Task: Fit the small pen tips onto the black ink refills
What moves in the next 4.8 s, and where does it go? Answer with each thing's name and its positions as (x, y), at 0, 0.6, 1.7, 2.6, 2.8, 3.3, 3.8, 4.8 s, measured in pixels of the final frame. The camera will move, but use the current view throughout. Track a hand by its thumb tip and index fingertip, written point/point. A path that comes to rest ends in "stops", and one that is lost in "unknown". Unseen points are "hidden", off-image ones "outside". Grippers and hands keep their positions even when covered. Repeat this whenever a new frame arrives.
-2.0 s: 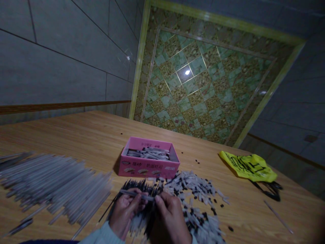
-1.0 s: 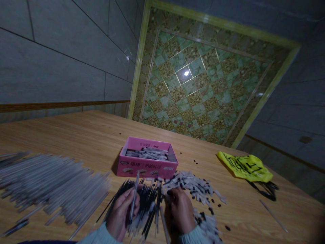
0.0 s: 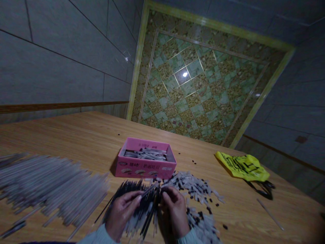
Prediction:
translucent gray pen barrel: (144, 193) (138, 188) (133, 188) (150, 197) (149, 201) (149, 201) (149, 202) (156, 188)
translucent pen cap: hidden hidden hidden (170, 184) (166, 190) (162, 195) (161, 197) (167, 190)
left hand: (141, 197)/(142, 192) (136, 190)/(140, 185) (137, 192)/(136, 186) (145, 202)/(150, 202) (145, 202)/(149, 200) (145, 204)/(148, 203) (147, 205)/(148, 211) (112, 187)/(106, 176)
right hand: (164, 193)/(163, 190) (166, 202)/(163, 202) (154, 209)/(156, 205) (173, 189)/(173, 185) (171, 190)/(170, 187) (166, 195)/(165, 189) (165, 195)/(161, 195) (173, 189)/(172, 187)

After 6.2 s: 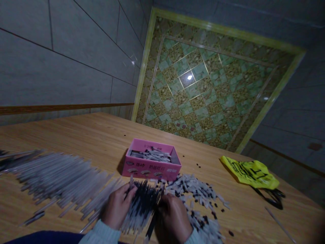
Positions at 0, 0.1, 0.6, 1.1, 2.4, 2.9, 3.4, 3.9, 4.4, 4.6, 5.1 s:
translucent gray pen barrel: (130, 187) (133, 192) (135, 188) (132, 186) (130, 187) (132, 189) (139, 193) (140, 195) (141, 196) stops
left hand: (136, 188)/(137, 190) (137, 187)/(138, 190) (136, 188)/(136, 184) (131, 189)/(132, 185) (131, 190)/(131, 185) (134, 192)/(134, 187) (145, 194)/(139, 192) (146, 195)/(139, 193) (148, 194)/(142, 194) (149, 195)/(142, 196) (149, 197)/(143, 197)
right hand: (165, 211)/(159, 209) (165, 211)/(163, 210) (171, 205)/(170, 208) (173, 203)/(169, 208) (180, 192)/(177, 193) (173, 206)/(168, 205) (159, 206)/(162, 199) (159, 203)/(162, 201) (158, 205)/(161, 205) (158, 203)/(161, 206) (161, 199)/(161, 216)

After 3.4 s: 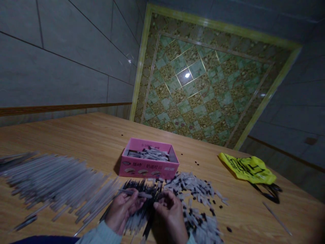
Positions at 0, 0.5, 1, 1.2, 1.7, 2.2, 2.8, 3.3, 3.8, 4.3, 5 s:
translucent gray pen barrel: (136, 193) (137, 195) (137, 196) (138, 197) (139, 198) (135, 195) (138, 197) (137, 197) (138, 197) (137, 195) (150, 201)
left hand: (142, 194)/(136, 192) (142, 195)/(136, 193) (145, 194)/(139, 194) (145, 195)/(139, 196) (145, 197)/(139, 197) (142, 195)/(136, 194) (144, 196)/(138, 196) (144, 196)/(138, 196) (143, 195)/(140, 195) (140, 193)/(143, 189) (147, 202)/(148, 203)
right hand: (156, 205)/(160, 198) (156, 203)/(159, 201) (155, 205)/(159, 204) (155, 203)/(159, 205) (158, 199)/(158, 216) (155, 203)/(155, 204) (156, 203)/(155, 213) (157, 202)/(155, 213) (172, 192)/(172, 201) (177, 204)/(174, 206) (169, 193)/(168, 189)

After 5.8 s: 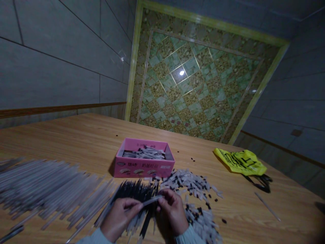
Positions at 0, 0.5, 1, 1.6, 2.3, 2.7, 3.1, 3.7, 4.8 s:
translucent gray pen barrel: (145, 203) (144, 207) (143, 206) (157, 157) hidden hidden hidden hidden hidden
translucent gray pen barrel: hidden hidden hidden hidden hidden (123, 190) (120, 187) (122, 189) (138, 191)
black ink refill: hidden hidden hidden hidden (156, 192) (157, 193) (140, 203) (137, 210) hidden
translucent pen cap: (159, 197) (160, 202) (164, 180) (167, 159) hidden hidden hidden hidden hidden
left hand: (143, 203)/(145, 207) (142, 207)/(145, 211) (142, 206)/(145, 211) (111, 194)/(113, 192) (110, 195)/(112, 196) (124, 186)/(124, 185) (120, 189)/(121, 184) (123, 187)/(123, 183) (139, 196)/(135, 189)
right hand: (159, 199)/(160, 195) (157, 202)/(160, 202) unknown

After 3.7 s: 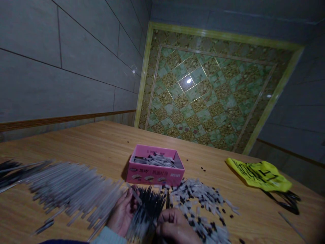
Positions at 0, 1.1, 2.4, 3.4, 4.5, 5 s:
translucent gray pen barrel: (135, 194) (150, 198) (150, 195) (148, 197) stops
left hand: (135, 192)/(135, 188) (150, 202)/(147, 195) (152, 200)/(147, 193) (155, 199)/(150, 195) stops
right hand: (161, 232)/(161, 234) (178, 210)/(176, 209) (168, 201)/(169, 197) (169, 199)/(168, 205) (165, 201)/(166, 205) (168, 198)/(167, 212)

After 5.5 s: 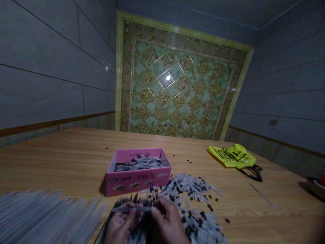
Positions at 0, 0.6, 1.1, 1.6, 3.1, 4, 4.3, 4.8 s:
translucent gray pen barrel: (132, 209) (136, 208) (141, 209) (145, 212) (145, 220) (154, 165) hidden hidden
translucent pen cap: hidden hidden (165, 197) hidden (160, 212) (164, 163) hidden hidden
left hand: (139, 208)/(133, 206) (141, 210)/(140, 204) (144, 212)/(143, 206) (146, 214)/(147, 212) (146, 223)/(149, 219) unknown

